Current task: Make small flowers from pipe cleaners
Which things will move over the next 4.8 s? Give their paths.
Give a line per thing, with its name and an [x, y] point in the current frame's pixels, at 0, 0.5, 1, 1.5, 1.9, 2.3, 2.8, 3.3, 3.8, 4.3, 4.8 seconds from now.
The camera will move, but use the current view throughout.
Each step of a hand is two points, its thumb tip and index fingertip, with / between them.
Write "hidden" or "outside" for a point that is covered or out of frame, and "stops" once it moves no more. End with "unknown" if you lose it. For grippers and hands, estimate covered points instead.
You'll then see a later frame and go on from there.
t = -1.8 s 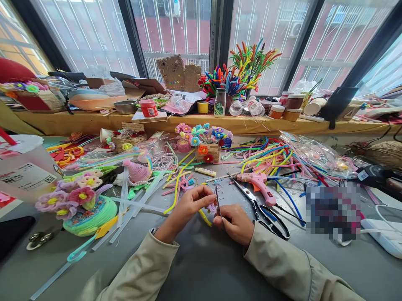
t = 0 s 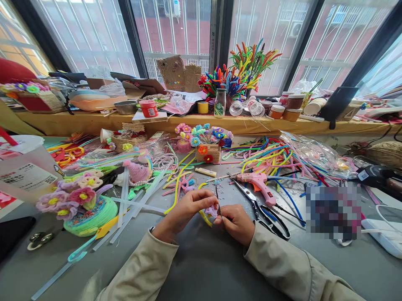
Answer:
small metal scissors: [219, 203] [220, 206] [218, 211] [218, 213] [218, 213] [218, 211] [218, 206] [219, 212] [218, 206] [218, 209] [218, 204]
right hand: [214, 217]/[224, 230] [220, 222]/[221, 232] [217, 226]/[224, 232] [218, 228]/[223, 235] [213, 226]/[223, 233] [214, 226]/[224, 232] [212, 218]/[226, 230] [213, 222]/[225, 230] [213, 215]/[225, 229] [210, 222]/[225, 229] [212, 214]/[224, 229]

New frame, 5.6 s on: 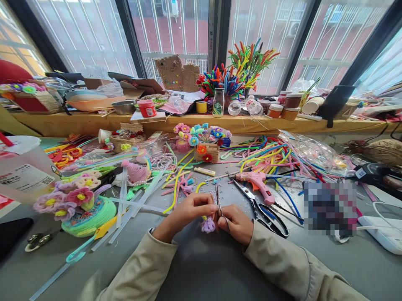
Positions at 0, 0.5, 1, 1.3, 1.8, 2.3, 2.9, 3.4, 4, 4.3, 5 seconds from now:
purple pipe cleaner flower: [208, 224] [207, 220] [205, 220] [206, 220] [206, 219] [206, 220] [208, 229] [207, 230] [205, 230] [202, 230] [203, 234]
left hand: [219, 208]/[211, 217] [217, 201]/[213, 210] [216, 198]/[213, 207] [216, 198]/[213, 208] [214, 195]/[213, 207] [215, 197]/[212, 207] [217, 203]/[217, 217] [215, 198]/[212, 208] [216, 197]/[211, 206] [215, 197]/[212, 207] [217, 199]/[212, 210]
right hand: [219, 221]/[219, 233] [214, 215]/[223, 229] [214, 217]/[222, 229] [214, 220]/[221, 229] [210, 218]/[224, 229] [214, 216]/[223, 230] [213, 221]/[224, 229] stops

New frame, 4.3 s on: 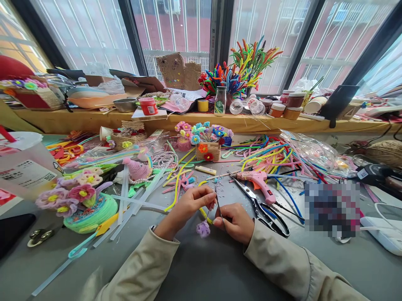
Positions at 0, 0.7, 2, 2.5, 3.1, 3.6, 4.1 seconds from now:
purple pipe cleaner flower: [203, 228] [205, 232] [196, 233] [202, 241] [204, 250] stops

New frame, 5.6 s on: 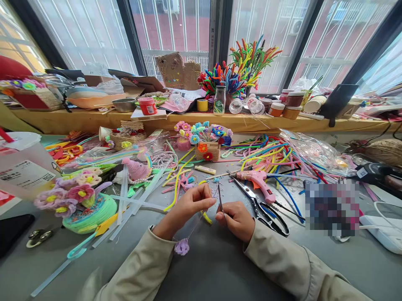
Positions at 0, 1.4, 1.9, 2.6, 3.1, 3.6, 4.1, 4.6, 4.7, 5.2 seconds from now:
right hand: [216, 214]/[225, 226] [222, 213]/[225, 229] [221, 216]/[224, 230] [218, 215]/[225, 229] [218, 213]/[226, 229] [217, 213]/[224, 227] [223, 218]/[223, 234] [226, 216]/[220, 231] [225, 217]/[221, 231] [220, 213]/[222, 230]

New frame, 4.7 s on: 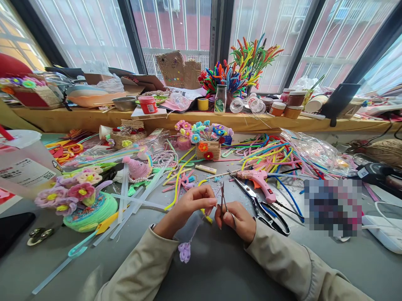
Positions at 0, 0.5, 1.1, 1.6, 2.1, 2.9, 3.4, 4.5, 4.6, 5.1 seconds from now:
purple pipe cleaner flower: [185, 251] [185, 250] [184, 249] [184, 250] [180, 258] [176, 260] [175, 260] [190, 254] [188, 251] [181, 250]
right hand: [226, 216]/[221, 230] [221, 212]/[223, 229] [222, 216]/[221, 230] [218, 212]/[226, 229] [219, 219]/[226, 231] [224, 220]/[227, 235] [221, 218]/[226, 234] [227, 215]/[227, 238] [229, 215]/[226, 239] [221, 214]/[214, 236]

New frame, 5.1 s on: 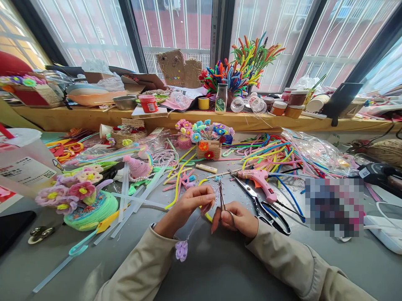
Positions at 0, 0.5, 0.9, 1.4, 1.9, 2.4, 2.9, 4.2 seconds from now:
right hand: [222, 214]/[215, 236] [236, 204]/[217, 247] [242, 215]/[223, 254] [231, 217]/[222, 235] [248, 215]/[220, 222] [243, 215]/[224, 232] [242, 217]/[228, 234] [237, 217]/[225, 228]

